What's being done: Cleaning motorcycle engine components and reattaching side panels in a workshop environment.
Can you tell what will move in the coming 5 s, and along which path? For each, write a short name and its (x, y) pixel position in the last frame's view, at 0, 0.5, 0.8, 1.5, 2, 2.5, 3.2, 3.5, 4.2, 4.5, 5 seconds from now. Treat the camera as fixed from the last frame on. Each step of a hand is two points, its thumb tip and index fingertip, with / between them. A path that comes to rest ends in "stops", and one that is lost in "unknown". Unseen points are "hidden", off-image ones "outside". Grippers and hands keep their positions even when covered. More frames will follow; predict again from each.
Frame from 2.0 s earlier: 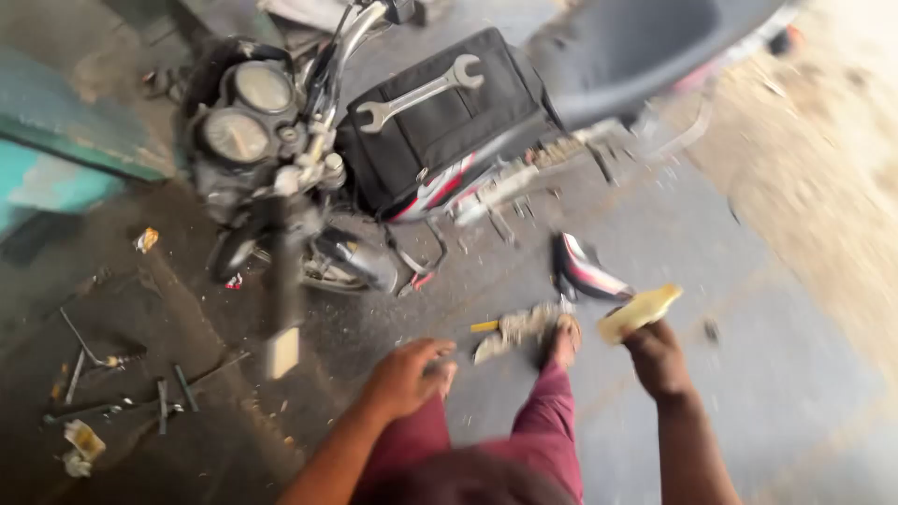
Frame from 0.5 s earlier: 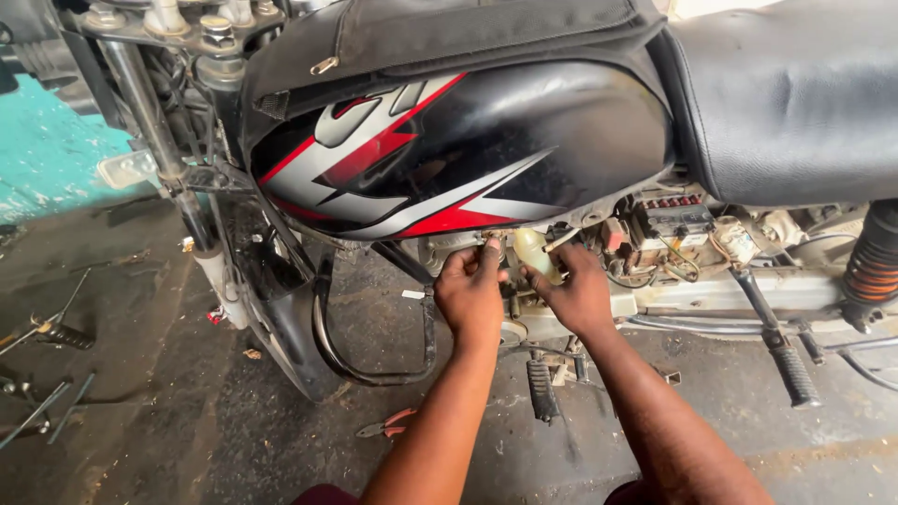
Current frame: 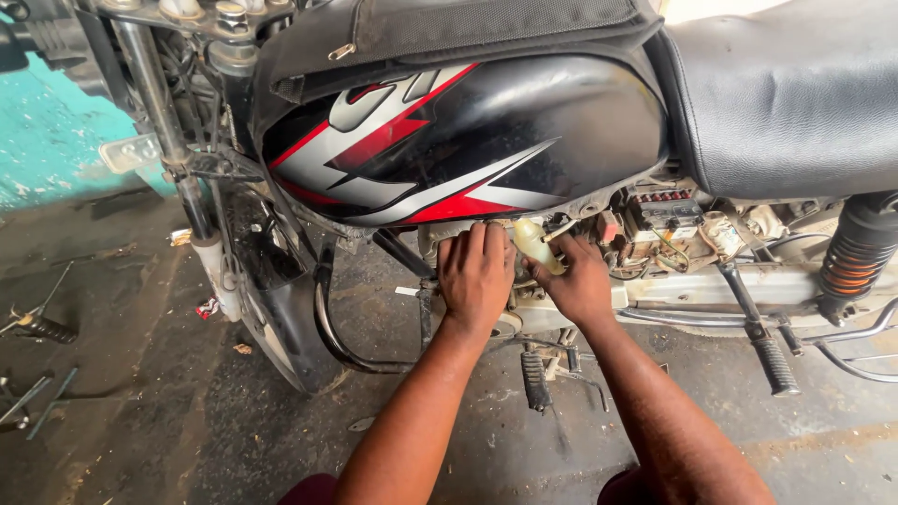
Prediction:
left hand: (508, 243)/(500, 241) (499, 248)/(489, 231) (422, 278)/(390, 250) (353, 332)/(351, 339) (356, 331)/(355, 339) stops

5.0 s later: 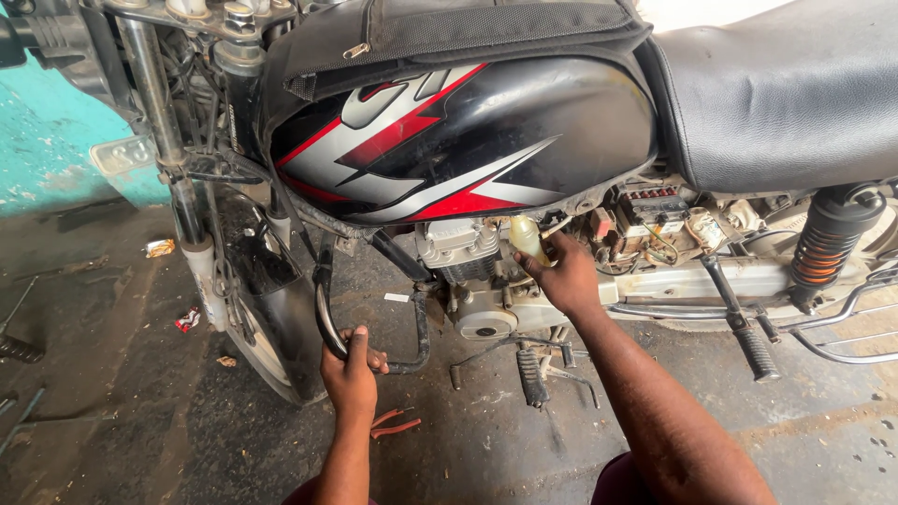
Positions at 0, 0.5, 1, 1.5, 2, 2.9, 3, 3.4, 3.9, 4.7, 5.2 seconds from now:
right hand: (516, 258)/(544, 254) (516, 258)/(543, 252) (516, 259)/(543, 252) (520, 262)/(545, 248) (524, 265)/(549, 245) (515, 261)/(543, 257) (515, 260)/(544, 257) (513, 261)/(540, 256) (512, 262)/(537, 255) (524, 269)/(546, 248) (528, 273)/(550, 256)

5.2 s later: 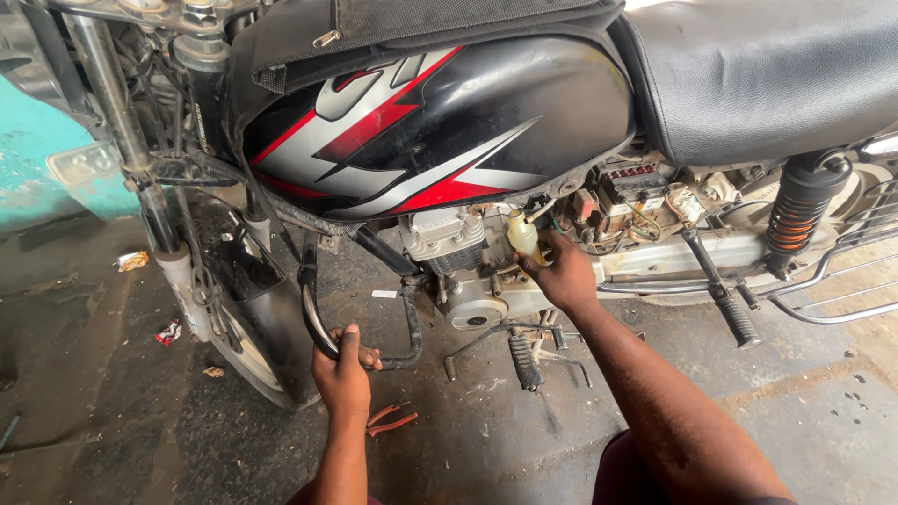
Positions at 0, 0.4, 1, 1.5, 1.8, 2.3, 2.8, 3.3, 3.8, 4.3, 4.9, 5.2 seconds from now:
small translucent plastic bottle: (523, 237) (523, 235) (512, 226) (511, 225) (511, 225) (518, 229) (525, 235) (520, 231) (512, 225) stops
right hand: (515, 259)/(534, 240) (512, 257)/(534, 236) (503, 246)/(529, 238) (500, 245)/(529, 240) (500, 246)/(530, 241) (507, 248)/(532, 229) (517, 256)/(536, 237) (510, 252)/(533, 232) (503, 246)/(530, 240) stops

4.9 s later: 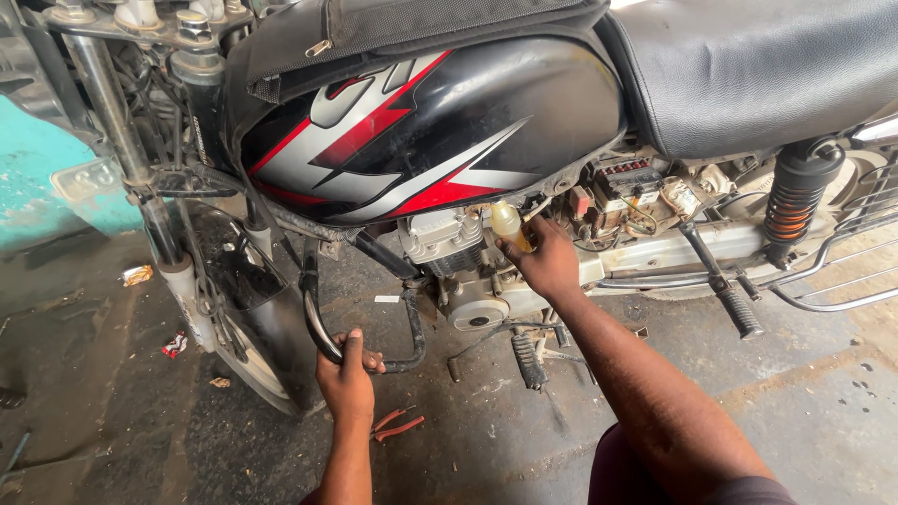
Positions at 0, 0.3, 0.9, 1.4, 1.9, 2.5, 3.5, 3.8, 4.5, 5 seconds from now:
right hand: (499, 245)/(527, 238) (498, 245)/(527, 239) (498, 244)/(526, 238) (499, 245)/(526, 237) (498, 245)/(525, 237) (503, 247)/(527, 235) (516, 253)/(535, 233) (508, 245)/(530, 230) (501, 246)/(529, 240) (511, 249)/(533, 230)

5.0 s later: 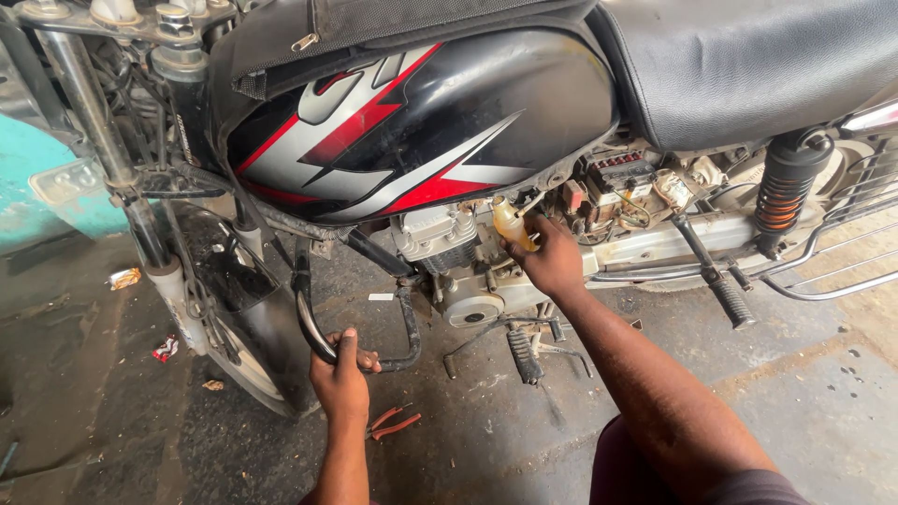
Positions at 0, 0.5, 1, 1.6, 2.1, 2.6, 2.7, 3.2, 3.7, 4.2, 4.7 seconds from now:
left hand: (350, 332)/(351, 340) (350, 332)/(350, 338) (350, 332)/(349, 339) (349, 332)/(351, 337) (350, 330)/(349, 336) (350, 331)/(349, 335) (349, 330)/(349, 335) (387, 328)/(362, 319) (483, 200)/(469, 219) (488, 202)/(474, 227) (460, 216)/(484, 226)

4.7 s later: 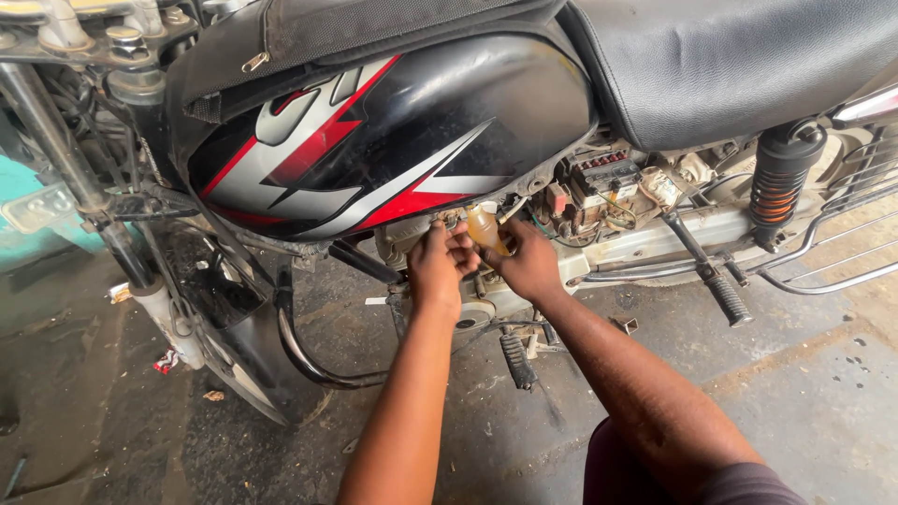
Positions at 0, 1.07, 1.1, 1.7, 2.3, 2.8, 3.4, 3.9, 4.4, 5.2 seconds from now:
small translucent plastic bottle: (484, 231) (287, 439) (263, 453) outside outside outside outside hidden hidden hidden
dirty beige rag: hidden outside outside hidden hidden outside (460, 489) (291, 323) (307, 321) (311, 316)
thin pale fuel hose: hidden (550, 245) (550, 245) (550, 245) (550, 245) (550, 245) (550, 245) (510, 248) (471, 265) (465, 270)
left hand: (439, 224)/(465, 232) (327, 454)/(292, 419) (306, 465)/(268, 431) outside outside outside (468, 426)/(475, 429) (307, 335)/(314, 309) (308, 333)/(309, 312) (314, 328)/(312, 311)
right hand: (481, 253)/(501, 238) (416, 428)/(403, 382) (416, 424)/(405, 384) (517, 419)/(507, 402) (528, 469)/(521, 447) outside (498, 492)/(494, 476) (536, 211)/(513, 210) (485, 194)/(478, 198) (468, 198)/(466, 202)

